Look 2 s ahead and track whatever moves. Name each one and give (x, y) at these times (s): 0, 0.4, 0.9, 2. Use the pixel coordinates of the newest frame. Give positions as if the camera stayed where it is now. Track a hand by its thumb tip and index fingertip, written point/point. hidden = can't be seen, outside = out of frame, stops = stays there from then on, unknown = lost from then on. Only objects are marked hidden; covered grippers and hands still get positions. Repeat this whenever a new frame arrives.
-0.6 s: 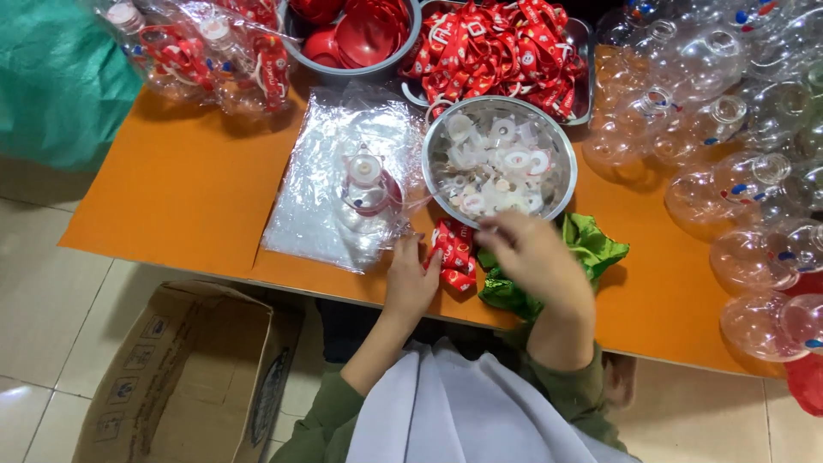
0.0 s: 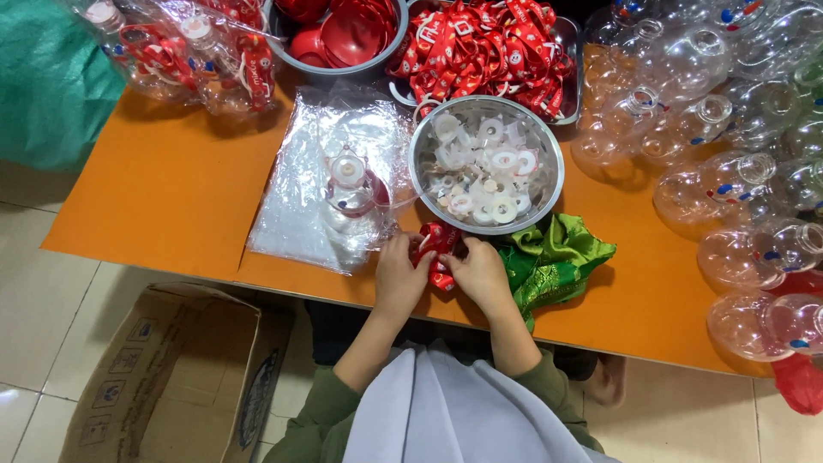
left hand: (433, 254)/(422, 243) (430, 264)/(427, 251) (429, 252)/(406, 222) (448, 253)/(435, 228)
right hand: (441, 262)/(459, 243) (449, 262)/(458, 243) (461, 258)/(458, 240) (449, 253)/(465, 220)

